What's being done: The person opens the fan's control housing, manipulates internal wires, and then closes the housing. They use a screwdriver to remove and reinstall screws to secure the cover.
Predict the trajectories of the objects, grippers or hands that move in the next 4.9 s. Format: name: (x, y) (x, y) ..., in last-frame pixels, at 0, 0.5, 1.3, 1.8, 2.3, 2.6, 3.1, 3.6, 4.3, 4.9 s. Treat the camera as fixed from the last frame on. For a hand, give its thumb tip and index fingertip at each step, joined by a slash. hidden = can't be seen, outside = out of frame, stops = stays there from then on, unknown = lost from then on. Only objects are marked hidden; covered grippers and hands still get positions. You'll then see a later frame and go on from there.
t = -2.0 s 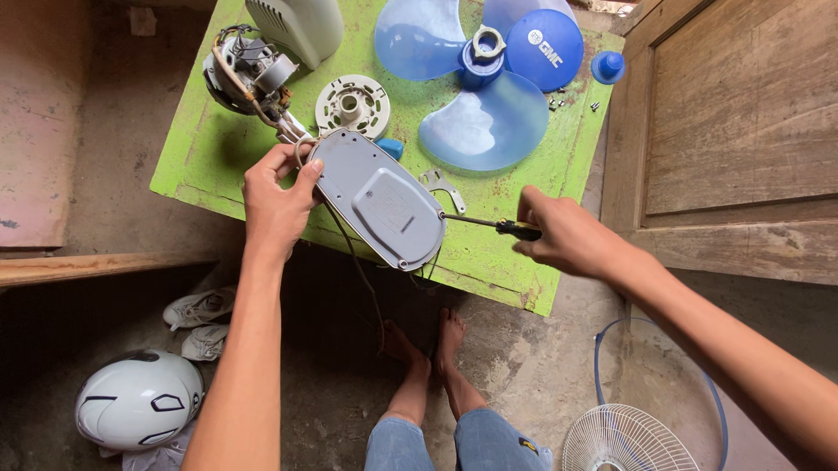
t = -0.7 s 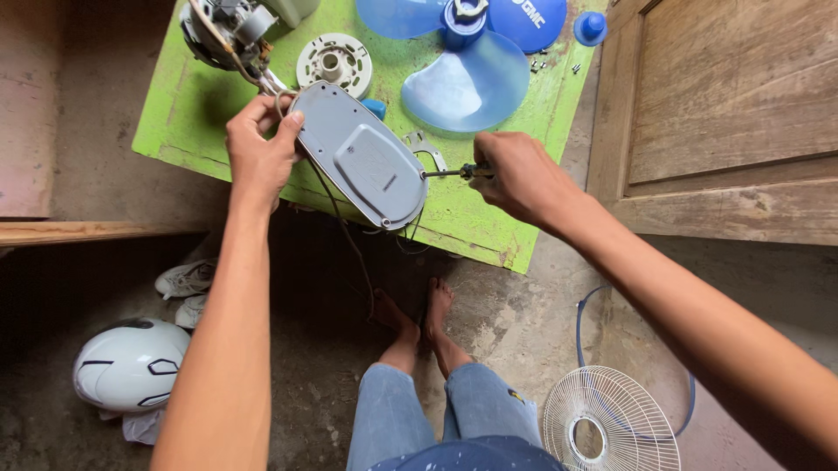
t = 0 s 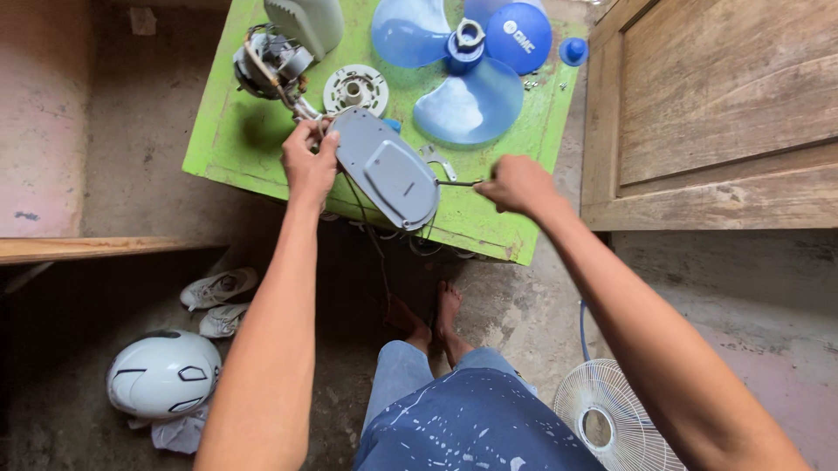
black and yellow screwdriver: (477, 184) (485, 184) (487, 166) (482, 154) (479, 171) (490, 174) (481, 168) stops
gray fan control housing with attached motor: (380, 167) (381, 165) (387, 154) (389, 152) (388, 155) (386, 154) (391, 158) (385, 151) (385, 158) (387, 149)
right hand: (482, 187)/(497, 193) (499, 193)/(510, 181) (495, 168)/(513, 159) (488, 136)/(503, 156) (484, 164)/(504, 176) (504, 157)/(511, 176) (481, 170)/(502, 172) (502, 180)/(520, 174) (492, 169)/(514, 164) (493, 155)/(498, 173)

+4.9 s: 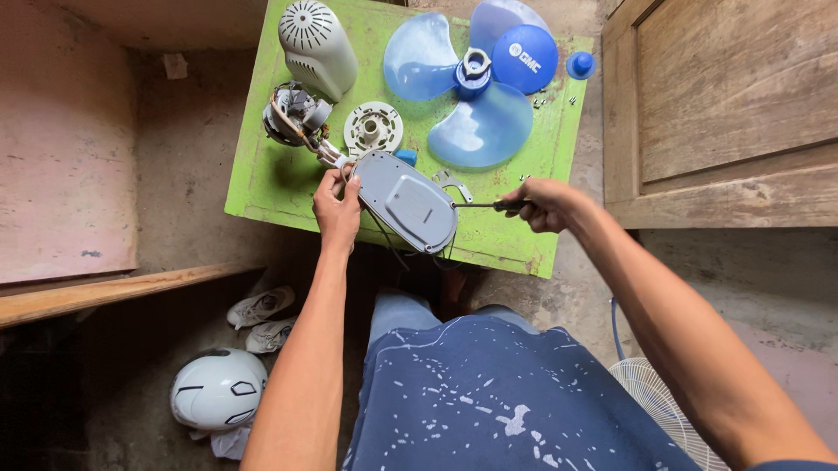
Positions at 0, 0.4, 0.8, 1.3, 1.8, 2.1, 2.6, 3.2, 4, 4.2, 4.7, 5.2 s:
black and yellow screwdriver: (499, 205) (488, 206) (487, 212) (481, 209) (495, 209) (490, 209) (491, 204) (501, 208) (570, 194) (566, 203) (571, 206) (475, 229)
right hand: (504, 194)/(509, 211) (499, 215)/(516, 198) (492, 203)/(509, 218) (484, 215)/(492, 199) (499, 204)/(515, 219) (500, 218)/(511, 198) (497, 212)/(509, 195) (506, 208)/(517, 222) (553, 204)/(563, 204) (553, 208)/(561, 211) (552, 214)/(558, 220) (462, 244)/(466, 246)

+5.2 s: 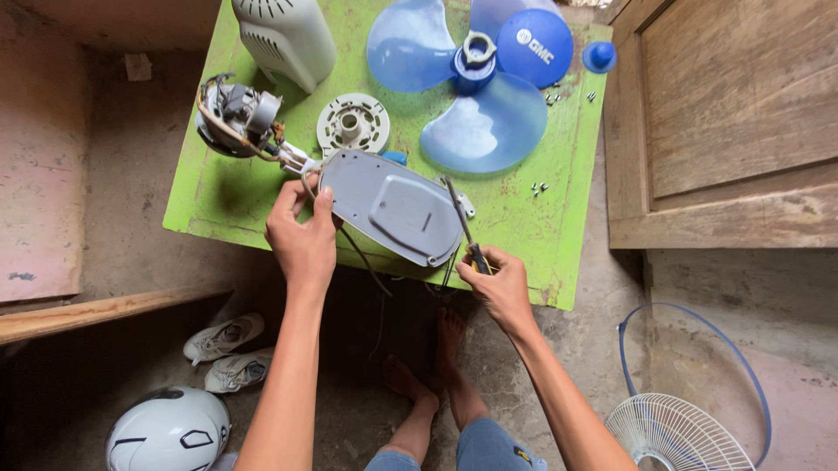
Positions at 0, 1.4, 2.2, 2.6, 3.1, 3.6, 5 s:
black and yellow screwdriver: (474, 246) (467, 247) (468, 247) (464, 249) (467, 247) (465, 256) (503, 293)
right hand: (459, 264)/(464, 267) (437, 261)/(445, 265) (443, 258)/(443, 265) (441, 261)/(444, 267) (437, 257)/(444, 264) (442, 263)/(444, 266) (516, 306)/(514, 286)

